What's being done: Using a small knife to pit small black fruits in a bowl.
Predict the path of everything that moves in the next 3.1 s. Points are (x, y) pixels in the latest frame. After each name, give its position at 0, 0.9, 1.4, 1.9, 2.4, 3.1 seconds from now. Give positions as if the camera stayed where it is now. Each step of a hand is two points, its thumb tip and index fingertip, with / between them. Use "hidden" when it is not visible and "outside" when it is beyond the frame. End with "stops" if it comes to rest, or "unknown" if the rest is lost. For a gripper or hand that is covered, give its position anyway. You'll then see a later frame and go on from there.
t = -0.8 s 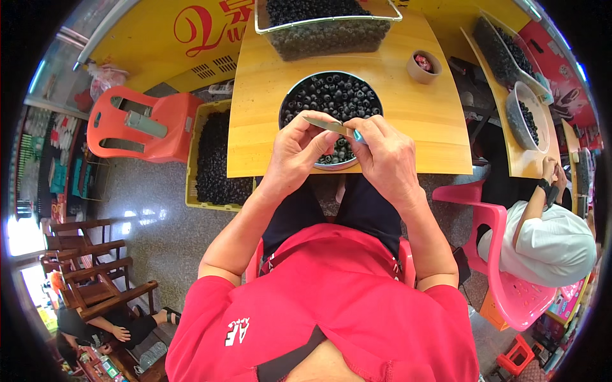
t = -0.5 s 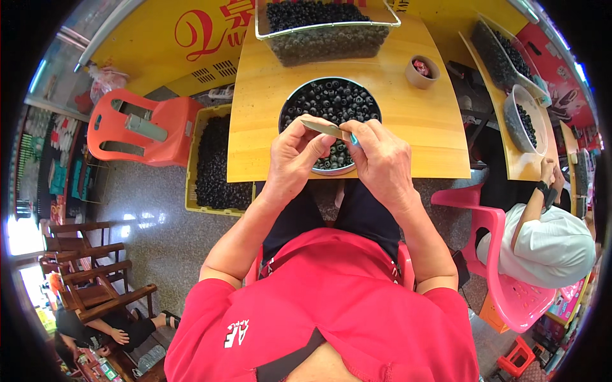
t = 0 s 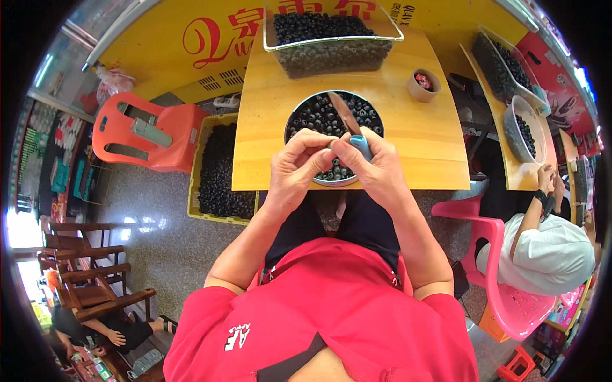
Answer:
small knife with blue handle: (353, 129) (360, 132) (347, 148) (344, 152) (343, 151) (356, 131)
right hand: (340, 142)/(339, 146) (351, 147)/(350, 149) (356, 154)/(358, 147) (356, 155)/(356, 148) (354, 154)/(354, 146) (350, 143)/(351, 142)

